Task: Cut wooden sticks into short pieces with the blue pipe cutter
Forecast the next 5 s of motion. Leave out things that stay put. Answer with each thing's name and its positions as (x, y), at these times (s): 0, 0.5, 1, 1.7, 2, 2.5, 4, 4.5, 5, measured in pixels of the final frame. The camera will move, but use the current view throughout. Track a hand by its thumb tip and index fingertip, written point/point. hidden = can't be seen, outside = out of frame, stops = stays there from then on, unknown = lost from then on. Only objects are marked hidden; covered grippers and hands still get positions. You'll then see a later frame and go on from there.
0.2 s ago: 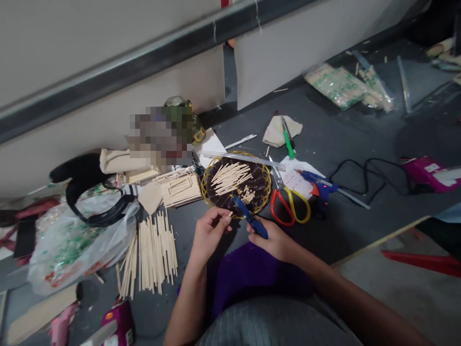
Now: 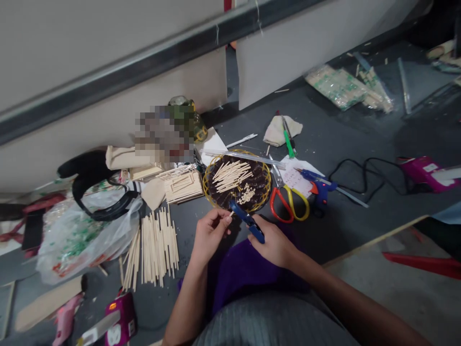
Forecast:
blue pipe cutter: (247, 220) (243, 233) (245, 235) (245, 225) (243, 219) (243, 218) (244, 232) (243, 221) (242, 218)
left hand: (232, 216)/(231, 218) (235, 235)/(235, 242) (238, 239)/(240, 249) (240, 221)/(239, 231) (237, 212)/(235, 221) (235, 211)/(233, 220) (240, 234)/(240, 240) (238, 217)/(236, 225) (234, 212)/(233, 220)
right hand: (252, 234)/(249, 229) (257, 249)/(246, 233) (258, 252)/(248, 236) (250, 236)/(250, 233) (247, 230)/(247, 227) (249, 229)/(247, 227) (257, 246)/(249, 234) (250, 233)/(248, 226) (249, 231)/(246, 224)

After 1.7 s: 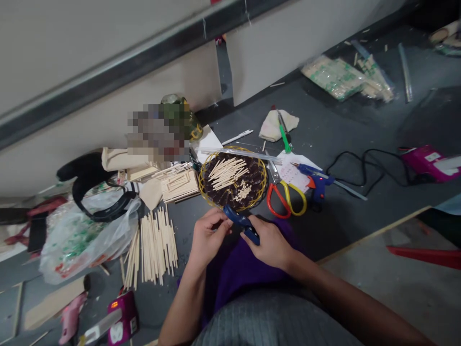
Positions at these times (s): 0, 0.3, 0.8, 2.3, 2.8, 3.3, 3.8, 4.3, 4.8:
blue pipe cutter: (241, 222) (240, 216) (239, 215) (240, 229) (240, 218) (239, 215) (238, 214) (239, 221) (241, 232)
left hand: (234, 218)/(233, 228) (231, 210)/(230, 219) (230, 208)/(229, 217) (233, 231)/(234, 237) (232, 214)/(230, 222) (229, 209)/(228, 217) (229, 207)/(229, 213) (226, 219)/(225, 220) (232, 235)/(233, 239)
right hand: (246, 233)/(246, 230) (243, 227)/(244, 225) (246, 227)/(244, 224) (253, 243)/(245, 231) (247, 230)/(245, 224) (246, 228)/(243, 222) (244, 226)/(242, 221) (248, 235)/(243, 225) (254, 246)/(246, 230)

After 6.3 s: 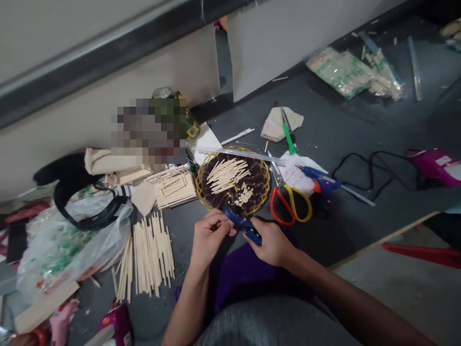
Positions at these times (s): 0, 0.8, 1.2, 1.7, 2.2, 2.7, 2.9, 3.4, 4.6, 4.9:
blue pipe cutter: (243, 225) (241, 220) (243, 237) (245, 245) (244, 247) (246, 238) (245, 230) (242, 221) (246, 244) (245, 249)
left hand: (234, 221)/(234, 223) (232, 217)/(233, 222) (231, 233)/(233, 236) (234, 254)/(238, 258) (236, 256)/(240, 265) (238, 242)/(241, 245) (237, 227)/(239, 231) (232, 214)/(236, 222) (235, 245)/(236, 251) (234, 254)/(239, 263)
right hand: (248, 236)/(248, 233) (249, 233)/(246, 231) (255, 252)/(249, 242) (259, 261)/(248, 239) (257, 263)/(246, 242) (253, 251)/(249, 244) (248, 240)/(249, 238) (246, 233)/(247, 232) (257, 260)/(248, 242) (256, 265)/(247, 248)

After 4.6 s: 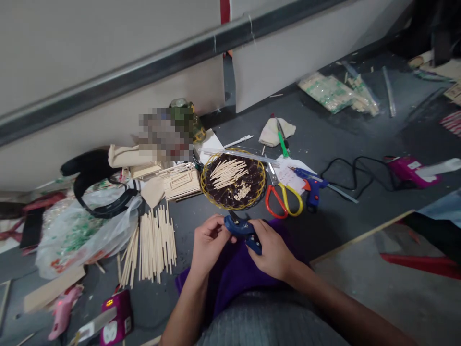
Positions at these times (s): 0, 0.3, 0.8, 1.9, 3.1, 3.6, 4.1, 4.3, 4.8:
blue pipe cutter: (243, 231) (242, 235) (243, 232) (243, 219) (240, 216) (239, 214) (247, 216) (247, 223) (260, 213)
short wooden stick piece: hidden hidden hidden hidden hidden hidden (232, 212) (232, 218) (244, 236)
left hand: (233, 224)/(234, 231) (232, 231)/(236, 240) (232, 230)/(236, 244) (234, 206)/(236, 216) (232, 206)/(234, 211) (230, 206)/(232, 211) (233, 213)/(232, 214) (232, 218)/(232, 220) (247, 238)/(244, 242)
right hand: (252, 245)/(245, 229) (251, 249)/(243, 233) (252, 247)/(246, 233) (247, 231)/(247, 227) (247, 228)/(246, 226) (246, 226)/(246, 225) (250, 232)/(248, 227) (249, 239)/(247, 233) (247, 232)/(249, 228)

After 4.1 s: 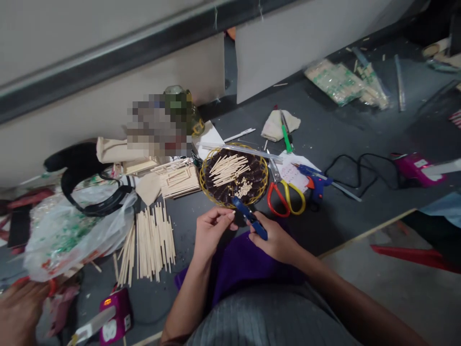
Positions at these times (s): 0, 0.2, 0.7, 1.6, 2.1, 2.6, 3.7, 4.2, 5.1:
blue pipe cutter: (249, 216) (248, 224) (264, 214) (261, 225) (250, 253) (248, 254) (256, 251) (253, 241) (248, 234)
short wooden stick piece: (234, 212) (234, 219) (247, 238) (237, 234) (230, 230) hidden hidden hidden hidden
left hand: (235, 214)/(234, 215) (234, 219)/(233, 221) (250, 241)/(247, 244) (241, 240)/(238, 234) (232, 238)/(230, 231) (242, 254)/(241, 244) (250, 259)/(249, 249) (247, 246)/(246, 239) (239, 236)/(242, 227)
right hand: (252, 233)/(250, 228) (251, 240)/(249, 234) (250, 235)/(252, 230) (252, 254)/(249, 241) (261, 289)/(244, 278) (259, 292)/(242, 281) (255, 267)/(250, 264) (252, 260)/(252, 259) (243, 249)/(251, 251)

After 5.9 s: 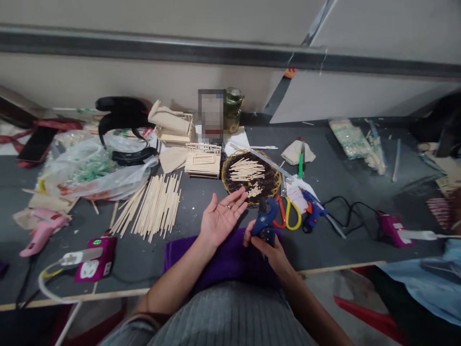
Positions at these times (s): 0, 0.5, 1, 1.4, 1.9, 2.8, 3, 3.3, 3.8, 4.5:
blue pipe cutter: (264, 223) (271, 221) (272, 218) (273, 218) (272, 219) (272, 219) (271, 217) (272, 217) (272, 218) (273, 222)
short wooden stick piece: (230, 207) hidden hidden hidden (220, 189) hidden hidden hidden hidden hidden
left hand: (220, 192)/(239, 191) (231, 167)/(255, 173) (242, 161)/(265, 170) (218, 175)/(222, 166) (205, 172)/(225, 168) (225, 182)/(225, 178) (232, 193)/(229, 204) (248, 218)/(247, 216) (237, 215)/(236, 222) (123, 170)/(107, 152)
right hand: (250, 235)/(249, 233) (258, 230)/(256, 223) stops

